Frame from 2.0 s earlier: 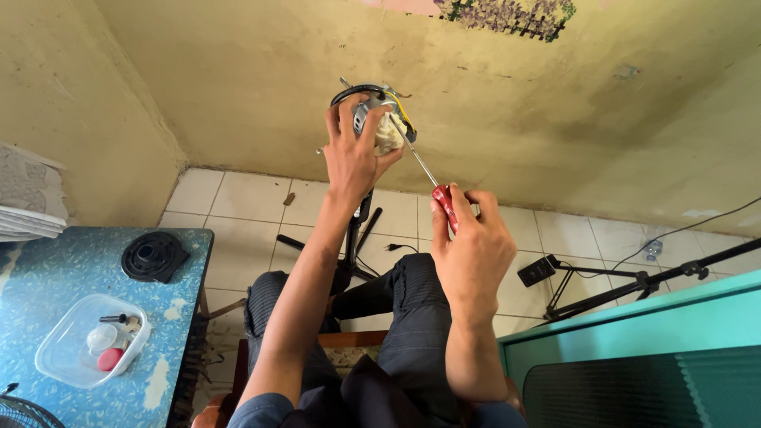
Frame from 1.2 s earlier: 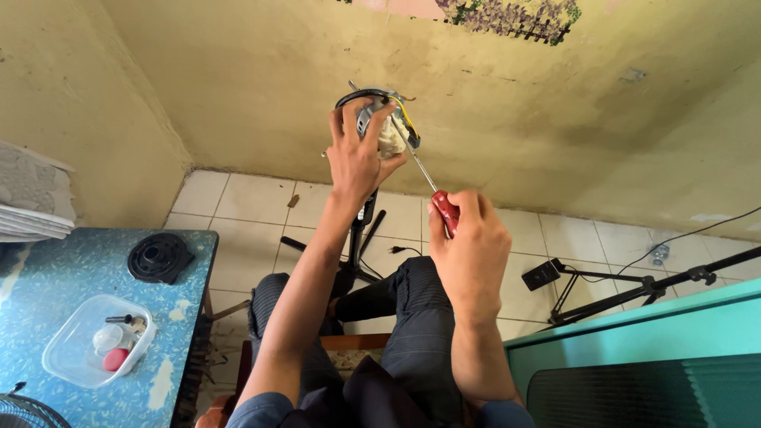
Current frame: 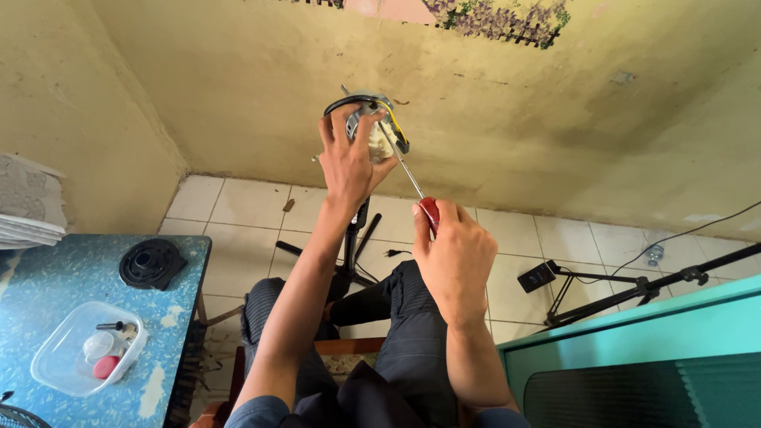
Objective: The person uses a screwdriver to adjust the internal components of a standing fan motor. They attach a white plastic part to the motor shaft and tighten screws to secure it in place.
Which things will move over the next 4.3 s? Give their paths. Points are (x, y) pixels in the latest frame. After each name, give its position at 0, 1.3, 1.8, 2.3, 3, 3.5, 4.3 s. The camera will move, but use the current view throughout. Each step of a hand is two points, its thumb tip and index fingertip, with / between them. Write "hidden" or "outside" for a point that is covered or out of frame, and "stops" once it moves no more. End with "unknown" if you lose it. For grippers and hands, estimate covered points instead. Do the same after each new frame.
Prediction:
red-handled screwdriver: (423, 197) (394, 213) (222, 240) (134, 297) (129, 295) (135, 302) (132, 303)
fan motor with white plastic gearbox: (372, 131) (354, 129) stops
left hand: (393, 154)/(381, 114) (340, 161)/(326, 134) (165, 229)/(174, 218) (65, 320)/(63, 317) (104, 335)/(111, 326) (99, 341)/(105, 328) (129, 324)/(134, 324)
right hand: (416, 208)/(430, 214) (397, 230)/(397, 231) (227, 255)/(232, 243) (124, 316)/(131, 312) (125, 307)/(132, 296) (128, 310)/(134, 297) (130, 313)/(136, 298)

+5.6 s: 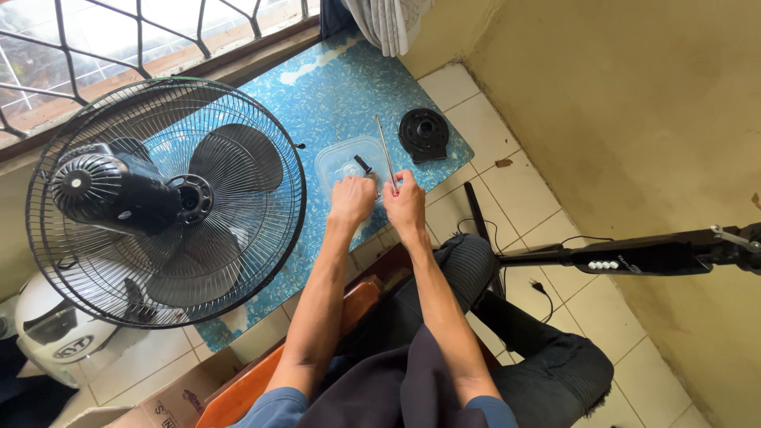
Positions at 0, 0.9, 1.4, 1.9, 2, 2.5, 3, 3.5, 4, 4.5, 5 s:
red-handled screwdriver: (391, 172) (460, 182) (639, 312) (708, 372) (708, 372) (716, 376) (674, 359) (667, 364) (667, 372) (678, 369) (678, 375)
small metal screw: hidden hidden hidden hidden (692, 345) (691, 341) (698, 300) (688, 304) (683, 316) (727, 315) (740, 297)
left hand: (368, 193)/(367, 196) (420, 171)/(420, 166) (641, 282)/(640, 276) (676, 326)/(679, 325) (682, 334)/(687, 332) (681, 340)/(692, 332) (686, 301)/(695, 288) (681, 301)/(693, 285) (687, 312)/(701, 291) (719, 310)/(700, 284) (724, 295)/(695, 277)
right hand: (387, 180)/(393, 180) (451, 194)/(452, 187) (633, 324)/(625, 311) (688, 357)/(683, 349) (683, 351)/(674, 345) (700, 356)/(682, 346) (682, 370)/(654, 356) (671, 373)/(652, 364) (670, 380)/(655, 372) (678, 378)/(652, 361) (690, 369)/(661, 353)

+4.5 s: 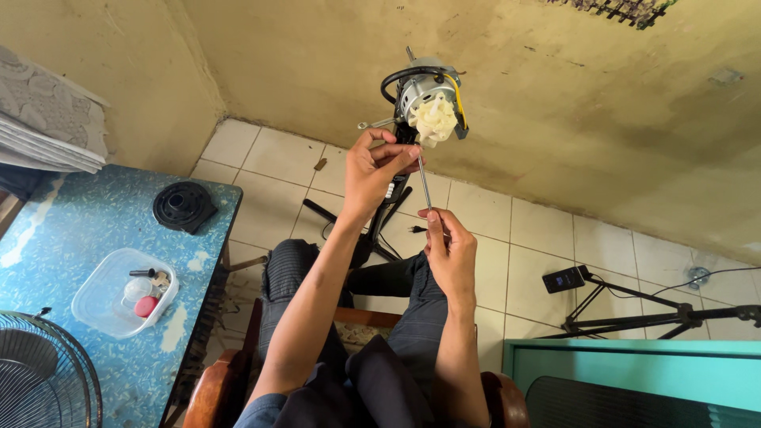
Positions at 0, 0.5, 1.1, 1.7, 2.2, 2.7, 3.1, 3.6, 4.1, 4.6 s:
red-handled screwdriver: (429, 207) (421, 212) (423, 209) (427, 212) (417, 213) (404, 216) (434, 217) (468, 214) (481, 211) (472, 213)
small metal screw: (420, 149) (415, 131) (412, 126) hidden hidden hidden hidden hidden hidden hidden
left hand: (410, 150)/(393, 142) (406, 138)/(386, 141) (400, 130)/(385, 137) (406, 152)/(410, 155) (402, 151)/(413, 152) (397, 147)/(406, 150) (420, 150)/(429, 154) (435, 149)/(445, 152) (434, 149)/(444, 152) (432, 160)/(441, 150)
right hand: (429, 213)/(418, 215) (418, 202)/(407, 207) (419, 192)/(407, 199) (425, 182)/(409, 198) (412, 195)/(400, 193) (407, 241)/(401, 233) (439, 239)/(432, 231) (462, 259)/(494, 228) (504, 243)/(519, 232) (484, 249)/(514, 239)

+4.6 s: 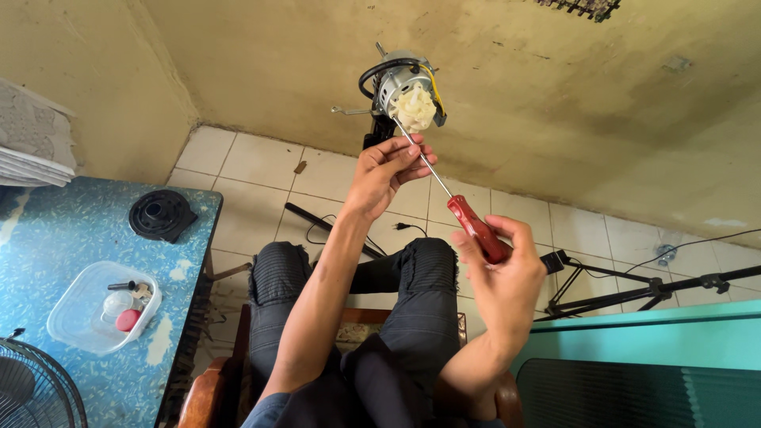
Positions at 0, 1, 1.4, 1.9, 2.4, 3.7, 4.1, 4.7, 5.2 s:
red-handled screwdriver: (452, 196) (424, 199) (437, 192) (442, 192) (438, 189) (446, 181) stops
left hand: (411, 150)/(420, 140) (398, 146)/(410, 137) (404, 149)/(419, 136) (416, 143)/(423, 142) (414, 141)/(423, 142) (410, 132)/(418, 141) stops
right hand: (464, 230)/(493, 219) (428, 228)/(450, 221) (444, 222)/(462, 212) (455, 209)/(465, 206) (454, 210)/(462, 208) (453, 212)/(479, 202) (442, 214)/(477, 197) (445, 209)/(465, 196) (440, 209)/(466, 194)

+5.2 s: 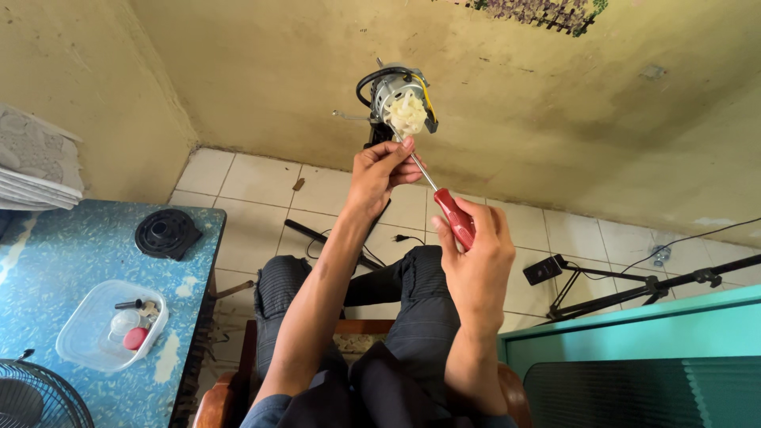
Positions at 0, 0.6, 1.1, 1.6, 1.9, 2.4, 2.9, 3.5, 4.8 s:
right hand: (434, 213)/(458, 197) (436, 217)/(460, 205) (436, 208)/(442, 209) (435, 215)/(450, 198) (435, 206)/(446, 198) (433, 214)/(444, 199) (426, 211)/(443, 191) (438, 216)/(460, 203) (438, 212)/(450, 197)

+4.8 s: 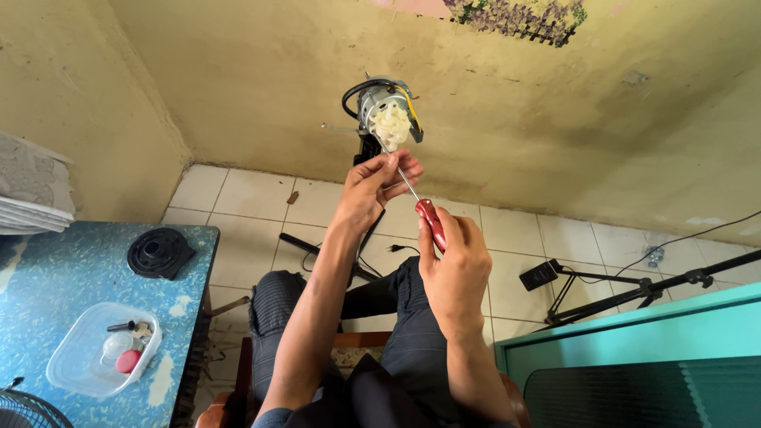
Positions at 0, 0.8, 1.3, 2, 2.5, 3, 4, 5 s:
red-handled screwdriver: (420, 200) (412, 220) (259, 237) (149, 277) (166, 285) (172, 288) (166, 287) (161, 288)
left hand: (391, 160)/(403, 157) (389, 183)/(399, 176) (219, 246)/(219, 232) (128, 328)/(127, 314) (123, 331)/(124, 323) (127, 323)/(137, 313) (127, 305)/(127, 295) (126, 326)/(133, 323)
right hand: (423, 221)/(435, 206) (411, 239)/(426, 235) (253, 251)/(248, 253) (135, 304)/(144, 293) (153, 304)/(152, 301) (158, 305)/(154, 301) (149, 304)/(147, 298) (146, 305)/(144, 299)

